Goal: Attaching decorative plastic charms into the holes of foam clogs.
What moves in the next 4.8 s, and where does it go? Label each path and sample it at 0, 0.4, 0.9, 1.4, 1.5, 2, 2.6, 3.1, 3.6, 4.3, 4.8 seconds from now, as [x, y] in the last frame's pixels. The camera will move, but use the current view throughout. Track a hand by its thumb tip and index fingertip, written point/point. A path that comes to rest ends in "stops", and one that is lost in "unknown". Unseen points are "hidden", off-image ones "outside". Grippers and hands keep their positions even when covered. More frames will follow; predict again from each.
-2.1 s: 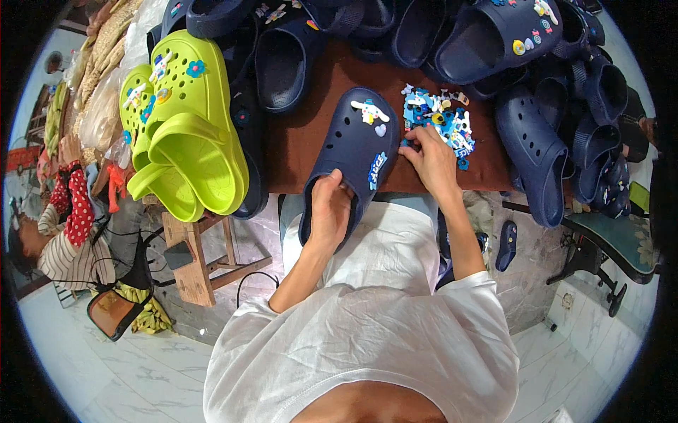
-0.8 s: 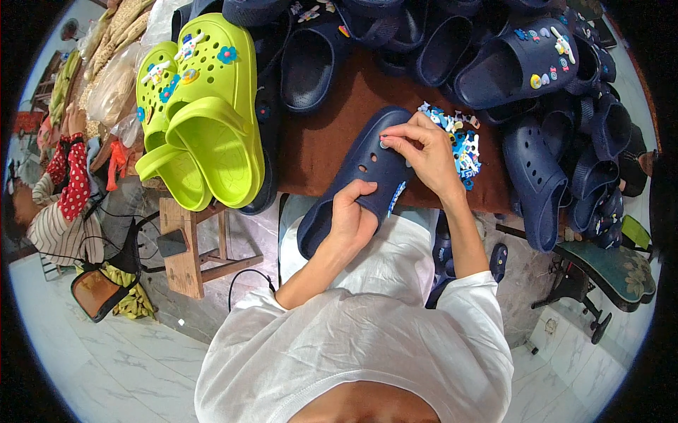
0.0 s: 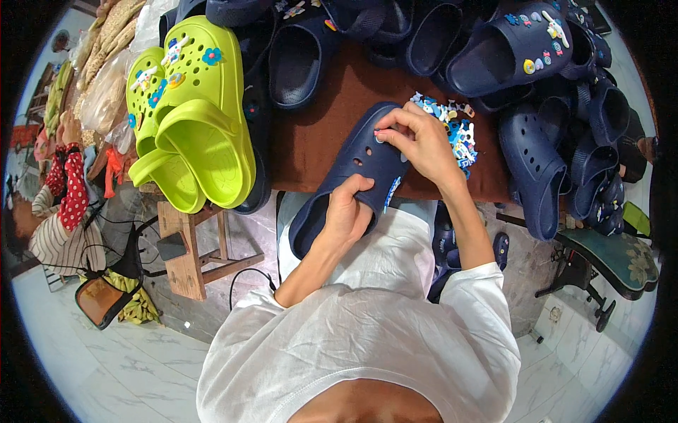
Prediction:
small pink and teal candy charm: [378, 137] [366, 135] [352, 133] [353, 131] [355, 132] [359, 133] [362, 132] [364, 133] [366, 133] [360, 131] [360, 131]
blue flower charm: [465, 174] [465, 174] [465, 174] [464, 176] [464, 173] [414, 162] [358, 152] [357, 155] [358, 151] [353, 148] [353, 147]
left hand: [370, 180]/[377, 159] [355, 180]/[365, 156] [333, 165]/[350, 153] [329, 157]/[347, 149] [329, 157]/[345, 151] [337, 161]/[353, 150] [343, 162]/[360, 153] unknown
right hand: [381, 137]/[384, 129] [370, 135]/[377, 128] [429, 145]/[426, 138] [457, 177]/[468, 172] [458, 176]/[467, 171] [422, 159]/[420, 155] [364, 148]/[367, 140] [364, 150]/[365, 146] [365, 159]/[367, 148] [402, 148]/[402, 141] [437, 163]/[442, 153]

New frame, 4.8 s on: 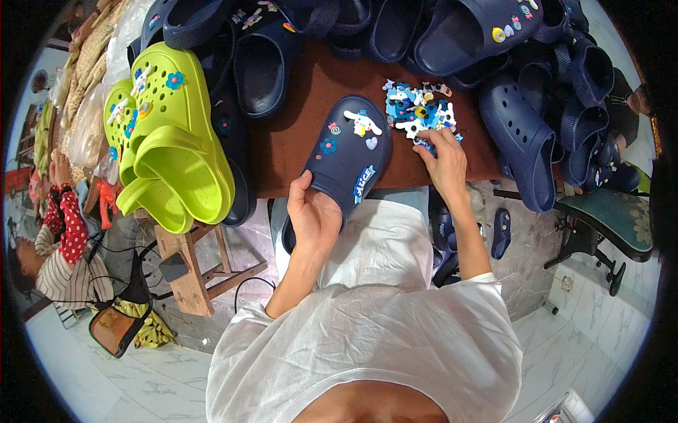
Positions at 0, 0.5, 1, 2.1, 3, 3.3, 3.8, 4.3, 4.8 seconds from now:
small pink and teal candy charm: [334, 128] [336, 129] [337, 130] [348, 133] [346, 134] [345, 129] stops
lilac heart charm: hidden [394, 146] [336, 165] [323, 162] [327, 158] [326, 153] [320, 159] [323, 152] [324, 152]
left hand: [306, 171]/[325, 154] [308, 167]/[325, 154] [312, 170]/[324, 158] [325, 169]/[332, 164] [323, 157]/[332, 154] [320, 151]/[331, 150] [310, 154]/[324, 151] [309, 151]/[320, 148] [320, 152]/[333, 147]
right hand: [420, 148]/[424, 138] [400, 147]/[399, 141] [339, 164]/[340, 156] [331, 161]/[330, 153] [370, 153]/[361, 141] [378, 161]/[371, 154] [331, 162]/[325, 149] [340, 160]/[338, 146] [381, 147]/[387, 123]

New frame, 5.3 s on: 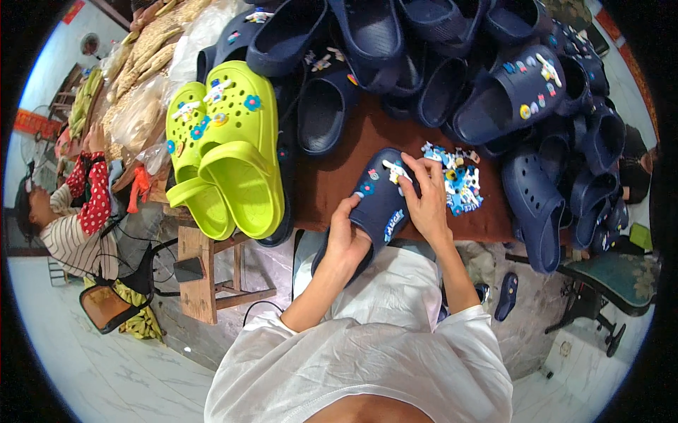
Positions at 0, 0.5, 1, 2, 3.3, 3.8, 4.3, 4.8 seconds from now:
navy clog with charms: [374, 206] [369, 208] [370, 203] [392, 188] [441, 175] [415, 177] [409, 184] [410, 183]
small pink and teal candy charm: [373, 174] [375, 172] [366, 168] [377, 144] [459, 128] [409, 128] [393, 138] [391, 137]
blue flower charm: [367, 188] [370, 186] [360, 184] [377, 156] [463, 147] [412, 143] [398, 151] [395, 152]
lilac heart charm: [359, 196] [361, 194] [353, 196] [374, 168] [460, 162] [412, 155] [397, 161] [394, 163]
plain navy clog: [370, 21] [370, 21] [370, 21] [360, 5] [311, 203] stops
pair of lime green clogs: [225, 151] [225, 151] [225, 151] [225, 151] [225, 151] [225, 151] [238, 166] [241, 161]
left hand: [357, 194]/[369, 191] [376, 208]/[377, 198] [379, 219]/[372, 204] [372, 68]/[343, 61] [351, 239]/[336, 216] [263, 240]/[216, 243] [242, 191]/[192, 198] [269, 204]/[208, 209]
right hand: [401, 180]/[405, 159] [406, 182]/[405, 160] [404, 233]/[419, 207] [405, 233]/[417, 205] [444, 227]/[465, 204] [434, 220]/[444, 197] stops

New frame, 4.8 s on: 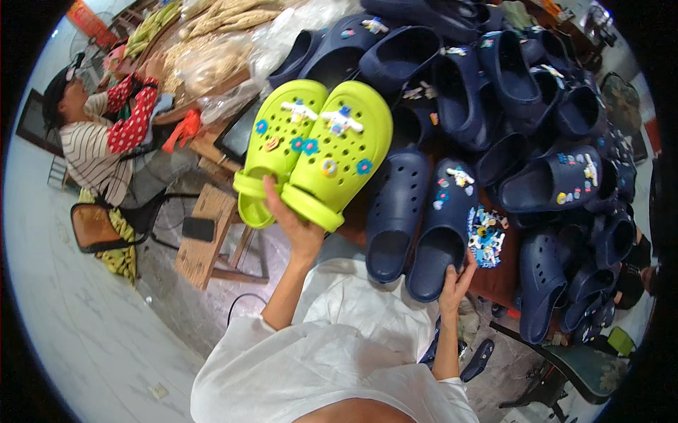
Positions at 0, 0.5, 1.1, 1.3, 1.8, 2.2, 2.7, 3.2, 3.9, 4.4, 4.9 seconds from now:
navy clog with charms: [443, 227] [487, 179] [463, 62] [461, 67] [455, 83] [459, 89] [453, 92] hidden hidden hidden hidden
small pink and teal candy charm: [443, 182] [489, 115] [445, 14] [444, 15] hidden hidden hidden hidden hidden hidden hidden
blue flower charm: [442, 196] [488, 134] [443, 18] [443, 21] hidden hidden hidden hidden hidden hidden hidden
lilac heart charm: [438, 205] [483, 147] [440, 22] [439, 27] hidden hidden hidden hidden hidden hidden hidden
plain navy clog: [395, 214] [395, 214] [401, 212] [401, 210] [409, 205] [415, 206] [415, 208] [430, 237] stops
white cartoon puppy charm: hidden hidden hidden hidden [474, 237] [474, 237] [471, 238] [468, 239] [451, 228] [444, 230] [442, 233]
left hand: [324, 200]/[265, 182] [340, 254]/[313, 238] [384, 273]/[390, 254] [392, 272]/[397, 251] [401, 261]/[396, 231] [408, 252]/[401, 228] [402, 227]/[402, 225] [422, 248]/[424, 243] [423, 231]/[427, 229] [422, 231]/[426, 232] [422, 236]/[426, 238]
right hand: [451, 266]/[467, 247] [494, 229]/[514, 206] [486, 78]/[495, 79] [482, 88]/[492, 87] [479, 90]/[492, 83] [488, 85]/[489, 82] [474, 218]/[474, 211] [466, 246]/[474, 236] [452, 238]/[457, 233] [443, 243]/[445, 235] [445, 237]/[451, 227]

